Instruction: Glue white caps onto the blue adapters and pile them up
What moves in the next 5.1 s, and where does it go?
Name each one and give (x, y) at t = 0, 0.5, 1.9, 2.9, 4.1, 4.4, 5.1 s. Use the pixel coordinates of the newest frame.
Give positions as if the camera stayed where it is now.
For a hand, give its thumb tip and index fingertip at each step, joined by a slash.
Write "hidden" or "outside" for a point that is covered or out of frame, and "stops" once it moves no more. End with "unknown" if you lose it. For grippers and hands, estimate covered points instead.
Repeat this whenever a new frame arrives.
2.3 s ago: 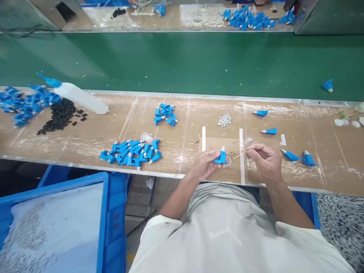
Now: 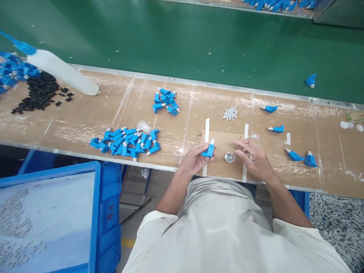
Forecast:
blue adapter: (209, 150) (209, 150) (233, 149) (236, 151) (219, 132) (158, 103) (168, 108)
blue adapter: (311, 80) (311, 80) (311, 80) (311, 80) (311, 80) (311, 80) (247, 62)
thin glue stick: (239, 148) hidden hidden hidden (242, 140) hidden hidden
small white cap: hidden (229, 120) (256, 148) (242, 147) hidden hidden hidden
left hand: (210, 144)/(212, 147) (209, 144)/(212, 146) (234, 141)/(237, 143) (237, 145)/(238, 144) (219, 128)/(220, 127) (159, 106)/(163, 110) (165, 108)/(167, 107)
right hand: (236, 151)/(231, 145) (231, 121)/(229, 123) (262, 149)/(254, 144) (243, 148)/(240, 148) (251, 139)/(245, 129) (266, 135)/(263, 130) (243, 71)/(246, 75)

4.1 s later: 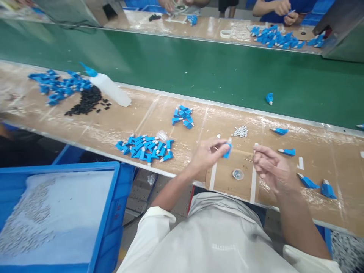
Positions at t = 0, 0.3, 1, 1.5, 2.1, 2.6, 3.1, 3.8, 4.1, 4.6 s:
blue adapter: (227, 149) (175, 118) (182, 123) (190, 127) (174, 116) hidden hidden hidden hidden hidden
blue adapter: (270, 98) (270, 98) (256, 90) (270, 124) (284, 159) (287, 171) (283, 175) (259, 173) (254, 167) (244, 160)
blue adapter: (280, 131) (280, 131) (280, 131) (280, 131) (280, 131) (280, 131) (280, 131) (280, 131) (280, 132) (303, 172)
left hand: (227, 146)/(228, 144) (176, 121)/(178, 124) (181, 122)/(182, 122) (198, 133)/(198, 132) (178, 117)/(177, 112) (184, 131)/(184, 130) (247, 169)/(248, 161) (254, 163)/(246, 177) (246, 158)/(247, 165) (233, 153)/(237, 157)
right hand: (257, 159)/(252, 149) (271, 157)/(270, 152) (252, 96)/(255, 100) (266, 128)/(270, 129) (278, 162)/(279, 161) (281, 175)/(279, 171) (271, 179)/(263, 176) (251, 178)/(242, 169) (272, 135)/(271, 129) (314, 168)/(307, 160)

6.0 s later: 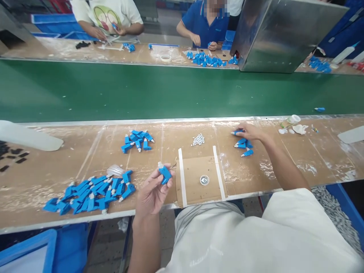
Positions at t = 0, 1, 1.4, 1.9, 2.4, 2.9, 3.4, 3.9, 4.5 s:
blue adapter: (164, 174) (176, 170) (178, 170) (179, 170) (187, 172) (196, 178) (197, 181) (197, 181) (190, 179)
blue adapter: (238, 132) (239, 142) stops
thin glue stick: hidden (208, 169) (205, 173) (202, 174) (206, 171) (206, 169) (203, 173) (201, 175) (205, 173)
left hand: (162, 176)/(166, 168) (175, 166)/(182, 164) (179, 166)/(182, 165) (180, 165)/(182, 164) (187, 168)/(189, 166) (195, 174)/(200, 176) (195, 176)/(201, 177) (195, 176)/(200, 177) (189, 174)/(196, 175)
right hand: (233, 132)/(232, 131) (206, 171)/(206, 167) (200, 174)/(201, 175) (199, 174)/(199, 176) (206, 169)/(206, 171) (212, 165)/(210, 166) (207, 173)/(203, 173) (205, 176)/(201, 178) (206, 174)/(202, 176)

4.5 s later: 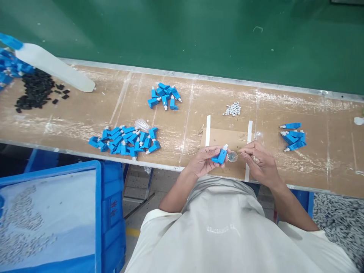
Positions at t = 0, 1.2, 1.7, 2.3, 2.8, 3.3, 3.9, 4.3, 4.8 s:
blue adapter: (221, 155) (218, 151) (215, 147) (225, 158) (225, 156) (224, 155) (228, 159) (229, 161) (181, 103)
small white cap: hidden (234, 113) (237, 117) (232, 152) (230, 151) (228, 151) (232, 154) (234, 155) hidden
left hand: (222, 150)/(228, 153) (219, 146)/(223, 147) (216, 142)/(218, 144) (223, 151)/(226, 149) (223, 151)/(225, 148) (223, 151)/(226, 146) (226, 155)/(228, 151) (229, 159)/(232, 154) (183, 110)/(181, 105)
right hand: (243, 155)/(236, 156) (235, 114)/(235, 117) (234, 121)/(233, 124) (235, 152)/(234, 154) (233, 153)/(231, 153) (229, 151)/(229, 153) (234, 156)/(231, 149) (234, 158)/(233, 151) (246, 152)/(245, 150)

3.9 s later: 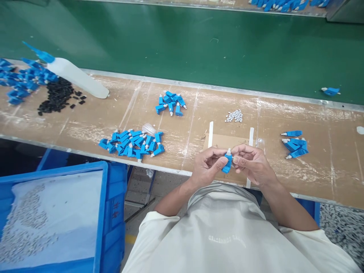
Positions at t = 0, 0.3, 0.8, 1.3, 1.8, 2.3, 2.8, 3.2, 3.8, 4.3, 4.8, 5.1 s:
blue adapter: (227, 162) (229, 164) (185, 109) stops
blue adapter: (331, 91) (331, 91) (331, 91) (316, 88) (299, 81) (258, 137) (223, 139) (220, 139) (227, 150) stops
thin glue stick: hidden hidden hidden hidden hidden hidden (238, 158) (233, 160) (246, 155) (243, 150) (241, 150) (240, 150)
left hand: (226, 159)/(229, 155) (229, 163)/(232, 159) (187, 117)/(185, 111) (205, 116)/(203, 111) (212, 110)/(214, 113) (250, 133)/(255, 130) (224, 133)/(224, 136) (225, 134)/(225, 135) (230, 146)/(234, 149) (233, 150)/(235, 156) stops
right hand: (233, 160)/(232, 154) (234, 162)/(234, 156) (245, 156)/(245, 155) (309, 89)/(313, 93) (286, 86)/(293, 92) (257, 132)/(244, 140) (236, 160)/(234, 158) (233, 163)/(228, 164) (253, 151)/(251, 150) (251, 151)/(247, 150) (246, 152)/(241, 151) (244, 154)/(240, 154)

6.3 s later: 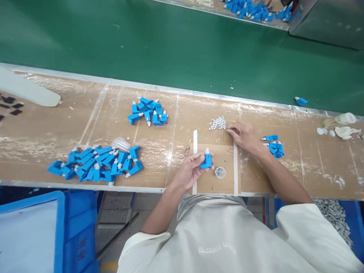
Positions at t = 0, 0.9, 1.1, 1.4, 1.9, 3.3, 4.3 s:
blue adapter: (207, 160) (207, 158) (212, 161) (217, 165) stops
small white cap: (227, 130) (226, 148) (230, 156) (234, 160) (235, 160) (224, 167) (222, 165)
left hand: (207, 155)/(212, 157) (207, 153)/(214, 154) (212, 156)/(218, 157) (218, 159)/(223, 161) (219, 160)/(224, 161) (221, 167)/(220, 161) (221, 164)/(220, 161)
right hand: (228, 130)/(227, 132) (227, 146)/(226, 147) (231, 157)/(227, 155) (236, 160)/(233, 159) (237, 159)/(232, 159) (225, 167)/(223, 167) (221, 165)/(223, 165)

